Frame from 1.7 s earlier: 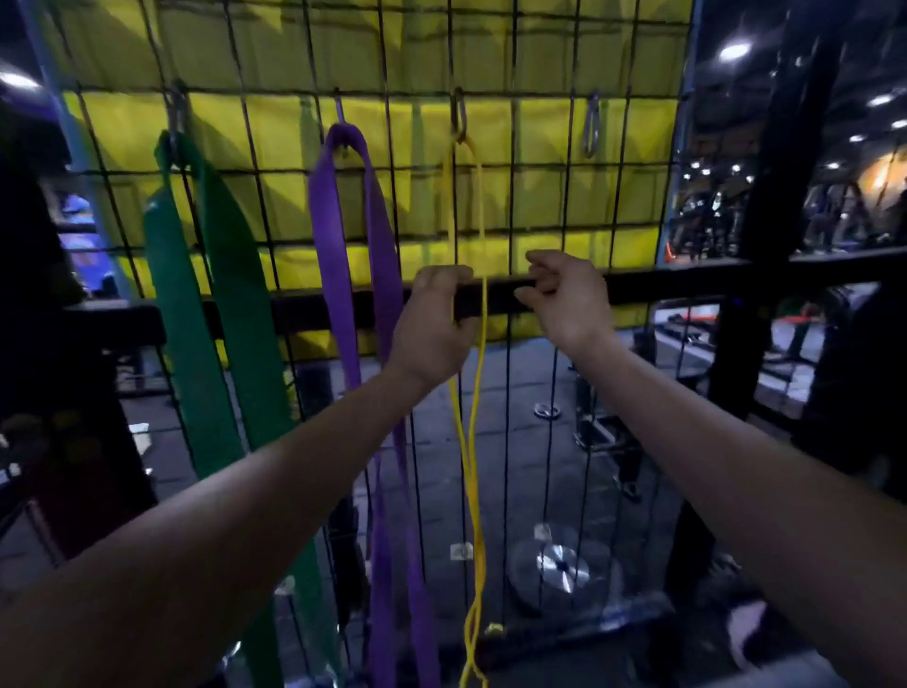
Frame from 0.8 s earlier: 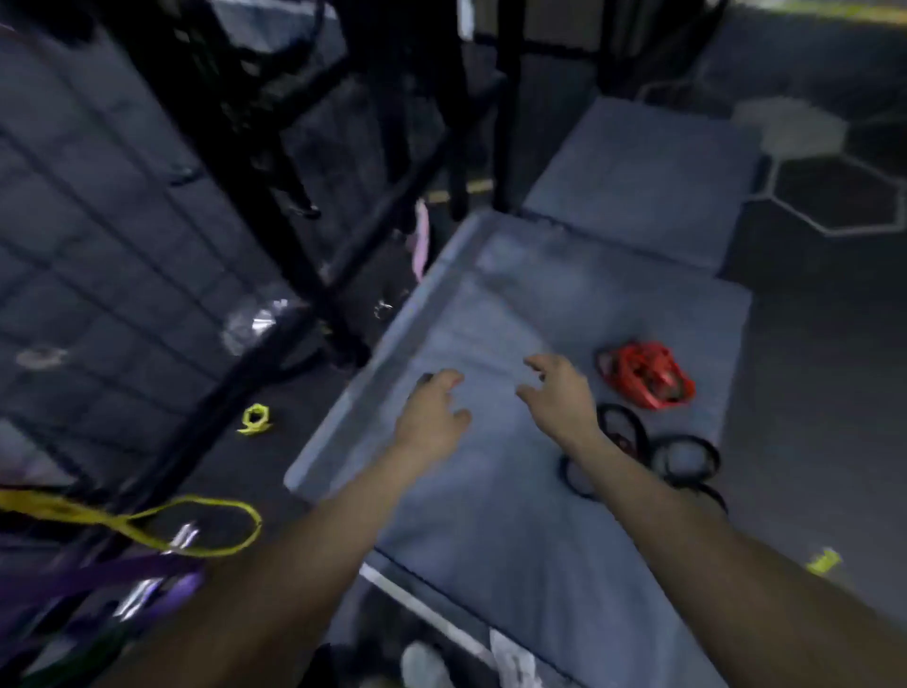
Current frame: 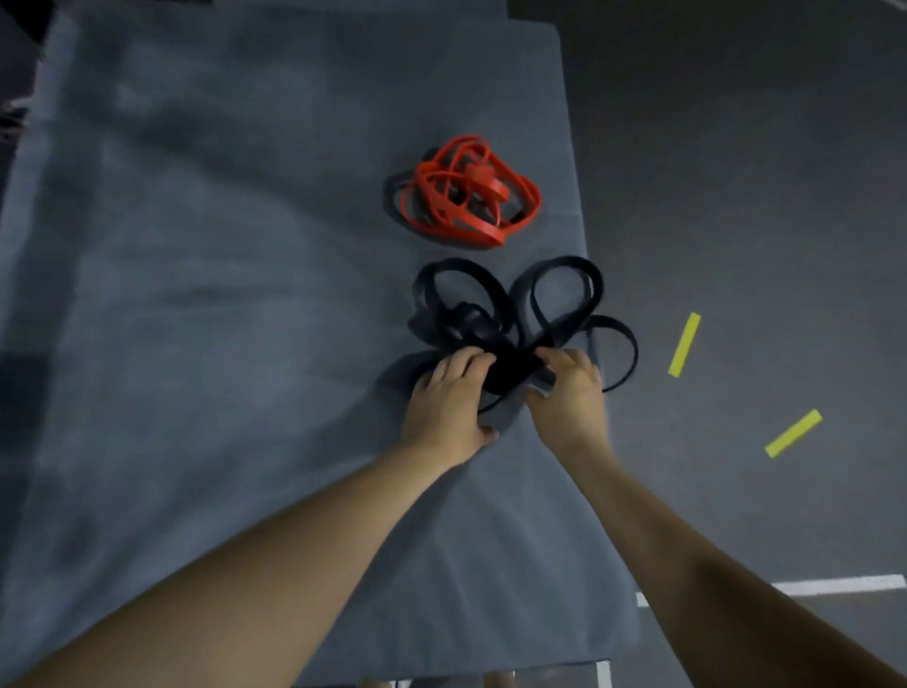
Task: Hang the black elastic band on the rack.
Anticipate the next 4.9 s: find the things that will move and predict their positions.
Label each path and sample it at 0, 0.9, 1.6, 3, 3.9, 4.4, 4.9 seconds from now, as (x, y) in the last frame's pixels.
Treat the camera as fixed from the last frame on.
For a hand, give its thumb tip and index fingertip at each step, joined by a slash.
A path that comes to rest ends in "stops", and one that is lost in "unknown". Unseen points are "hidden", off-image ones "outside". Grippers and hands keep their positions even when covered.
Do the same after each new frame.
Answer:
black elastic band: (516, 338) (266, 359) hidden hidden hidden hidden hidden
left hand: (498, 420)/(493, 348) (140, 285)/(146, 273) unknown
right hand: (535, 389)/(541, 348) (247, 323)/(252, 259) unknown

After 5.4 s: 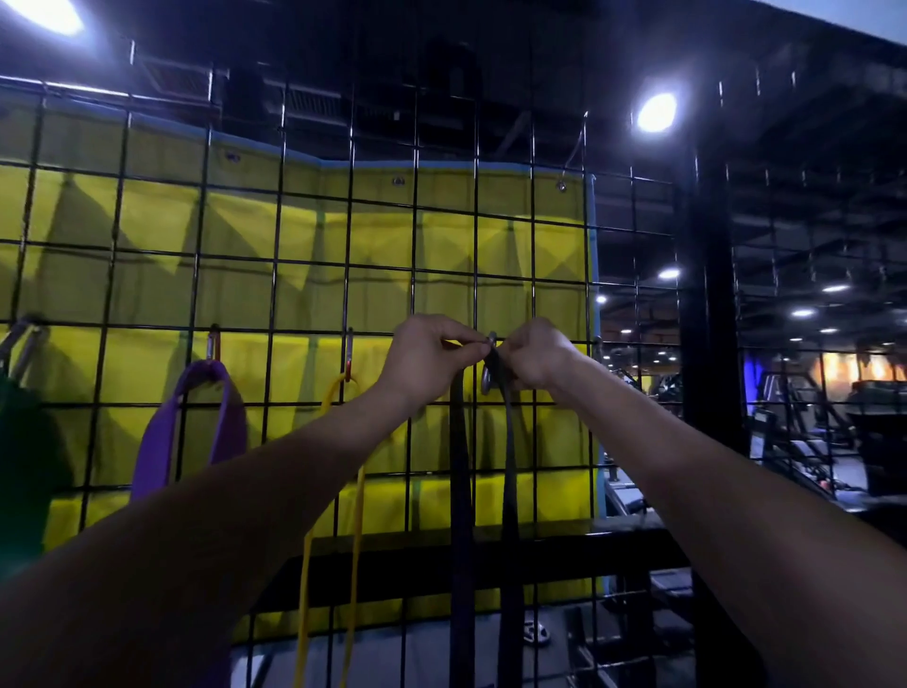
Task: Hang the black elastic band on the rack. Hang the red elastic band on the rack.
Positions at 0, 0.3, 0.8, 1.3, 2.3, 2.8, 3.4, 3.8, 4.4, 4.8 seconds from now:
black elastic band: (485, 546) (485, 541) (482, 552) (483, 571) (516, 656) outside stops
left hand: (484, 343)/(487, 334) (486, 337)/(487, 331) (481, 371)/(480, 377) (480, 390)/(489, 380) (493, 492)/(500, 382) (600, 672)/(604, 583) unknown
right hand: (485, 352)/(491, 369) (492, 351)/(492, 365) (483, 349)/(494, 370) (491, 342)/(495, 367) (527, 453)/(511, 379) (650, 653)/(645, 565) unknown

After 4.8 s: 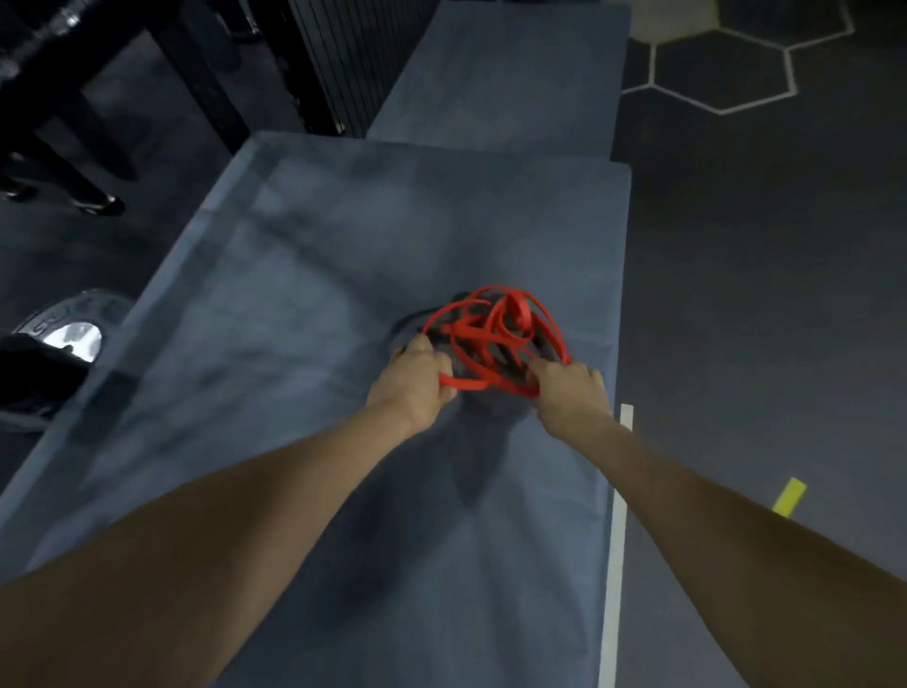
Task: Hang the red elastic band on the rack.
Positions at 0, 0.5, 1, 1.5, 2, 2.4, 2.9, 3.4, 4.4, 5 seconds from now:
red elastic band: (493, 338) (284, 281) hidden hidden hidden hidden hidden hidden hidden hidden
left hand: (449, 388)/(442, 378) outside unknown
right hand: (547, 389)/(532, 372) (334, 132)/(342, 119) unknown

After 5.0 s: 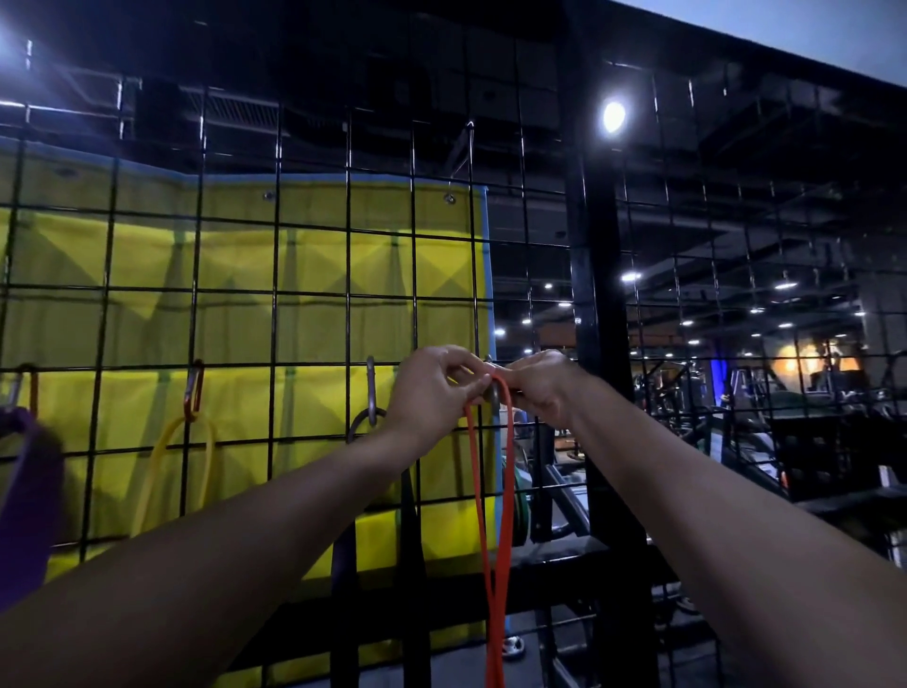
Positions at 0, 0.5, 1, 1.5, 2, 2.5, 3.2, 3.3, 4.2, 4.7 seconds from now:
red elastic band: (496, 560) (478, 560) (470, 567) (493, 614) outside outside outside outside outside outside
left hand: (488, 378)/(493, 374) (492, 369)/(486, 374) (482, 393)/(485, 399) (493, 426)/(490, 404) (491, 532)/(477, 484) outside/(488, 639) outside outside outside outside
right hand: (481, 374)/(489, 383) (482, 369)/(490, 388) (480, 374)/(487, 387) (485, 375)/(484, 393) (505, 529)/(512, 507) outside outside outside outside outside

